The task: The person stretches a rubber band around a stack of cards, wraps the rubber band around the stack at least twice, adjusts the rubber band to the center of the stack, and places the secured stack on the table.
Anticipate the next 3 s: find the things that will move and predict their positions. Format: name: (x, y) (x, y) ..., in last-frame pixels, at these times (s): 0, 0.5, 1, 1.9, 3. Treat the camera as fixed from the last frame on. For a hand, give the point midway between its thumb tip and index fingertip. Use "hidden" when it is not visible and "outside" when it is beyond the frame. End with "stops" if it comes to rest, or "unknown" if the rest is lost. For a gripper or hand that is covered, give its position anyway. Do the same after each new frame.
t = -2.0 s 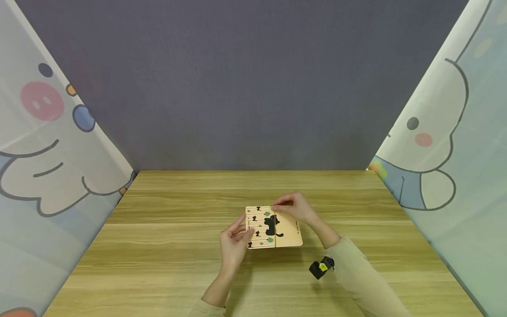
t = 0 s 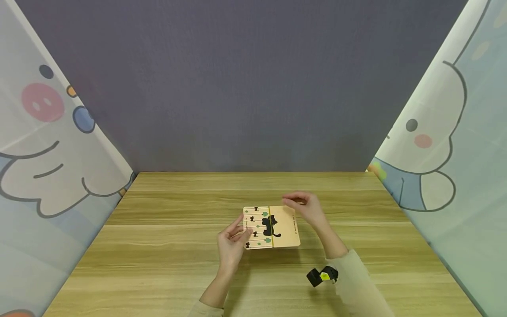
stack of cards with black cat print: (271, 227) (270, 225) (270, 224) (269, 215) (268, 211)
yellow rubber band: (271, 227) (270, 225) (270, 224) (268, 215) (268, 211)
left hand: (245, 226) (245, 225) (245, 224) (247, 215) (249, 210)
right hand: (284, 201) (297, 207) (297, 220) (289, 213) (286, 210)

